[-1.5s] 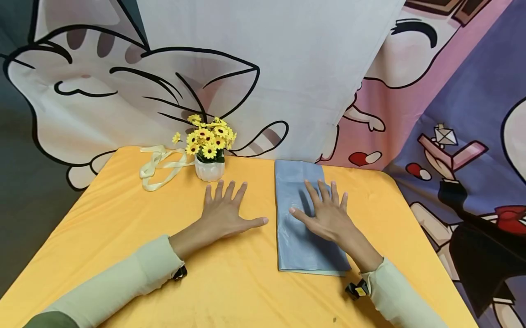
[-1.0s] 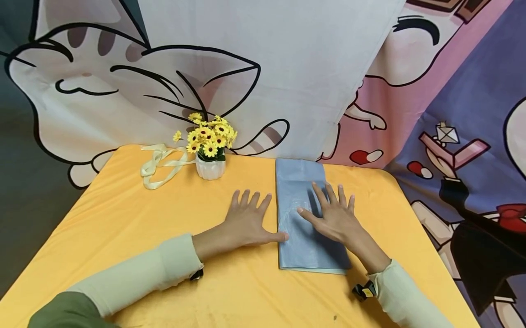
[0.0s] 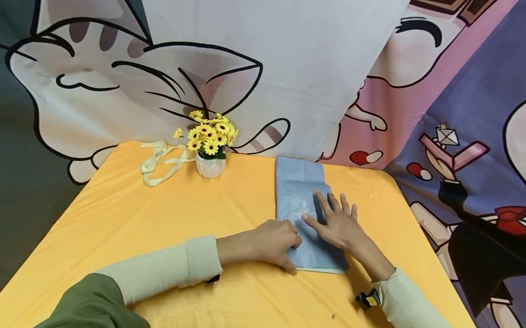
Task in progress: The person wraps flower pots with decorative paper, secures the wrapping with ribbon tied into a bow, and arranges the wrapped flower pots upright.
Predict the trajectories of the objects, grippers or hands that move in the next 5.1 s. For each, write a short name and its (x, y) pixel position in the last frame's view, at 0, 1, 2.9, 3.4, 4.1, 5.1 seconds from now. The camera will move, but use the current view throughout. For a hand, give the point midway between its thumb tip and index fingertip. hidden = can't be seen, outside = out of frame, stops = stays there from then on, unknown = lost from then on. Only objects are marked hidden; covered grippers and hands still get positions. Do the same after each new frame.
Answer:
blue wrapping paper: (307, 213) (307, 211) (301, 211) (286, 210) (278, 210) (278, 210)
left hand: (294, 264) (293, 259) (265, 245) (259, 261) unknown
right hand: (311, 203) (337, 205) (309, 215) (307, 217) (311, 214) (302, 211)

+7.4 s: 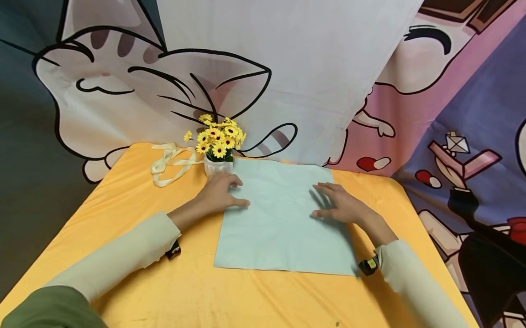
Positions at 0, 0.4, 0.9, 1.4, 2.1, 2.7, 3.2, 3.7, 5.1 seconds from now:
white pot of yellow flowers: (219, 153) (219, 153) (218, 153) (219, 153) (221, 150) (244, 154) (277, 168) (303, 179) (329, 199)
left hand: (244, 195) (216, 175) (215, 161) (216, 159) (218, 158) (238, 165) (267, 177) (289, 187) (317, 199)
right hand: (314, 200) (318, 231) (329, 257) (327, 259) stops

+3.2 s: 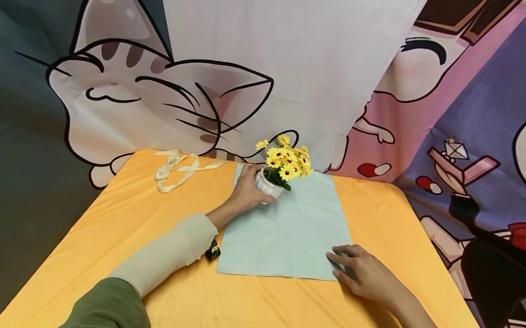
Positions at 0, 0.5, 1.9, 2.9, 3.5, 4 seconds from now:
white pot of yellow flowers: (279, 173) (304, 184) (330, 204) (330, 203) (325, 202) (325, 202)
left hand: (269, 182) (290, 192) (318, 204) (318, 202) (311, 199) (270, 187)
right hand: (329, 266) (329, 266) (329, 266) (329, 265) (330, 258) (319, 216)

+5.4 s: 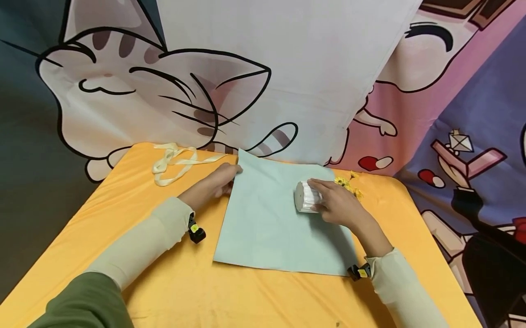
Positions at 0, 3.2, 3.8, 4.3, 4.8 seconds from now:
blue wrapping paper: (284, 213) (324, 209) (326, 204) (328, 207) (325, 211)
white pot of yellow flowers: (319, 196) hidden hidden (352, 192) (347, 192)
left hand: (242, 173) (304, 188) stops

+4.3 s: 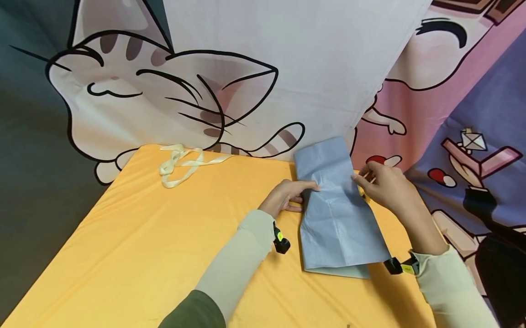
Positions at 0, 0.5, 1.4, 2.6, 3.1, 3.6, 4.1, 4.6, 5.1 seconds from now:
blue wrapping paper: (336, 208) (333, 212) (327, 216) (323, 211) (328, 206) (332, 200) (326, 194) (322, 192) (296, 187)
white pot of yellow flowers: (362, 192) (356, 193) (348, 193) (349, 196) (346, 198) (338, 188) (328, 182) (321, 180) (295, 176)
left hand: (312, 188) (308, 187) (302, 184) (327, 187) (328, 188) (323, 188) (320, 195) (310, 193) (287, 192)
right hand: (352, 181) (312, 197) (315, 200) (327, 205) (320, 224) (314, 226) (328, 200) (326, 195) (302, 188)

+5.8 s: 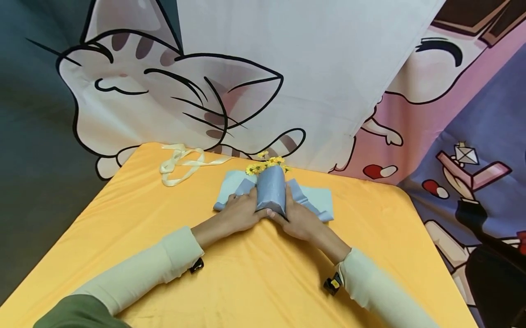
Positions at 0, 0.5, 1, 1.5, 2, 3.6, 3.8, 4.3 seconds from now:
left hand: (262, 199) (260, 202) (262, 201) (262, 201) (228, 190) (243, 188) (245, 181) (244, 181)
right hand: (278, 198) (279, 188) (269, 184) (268, 183) (263, 192) stops

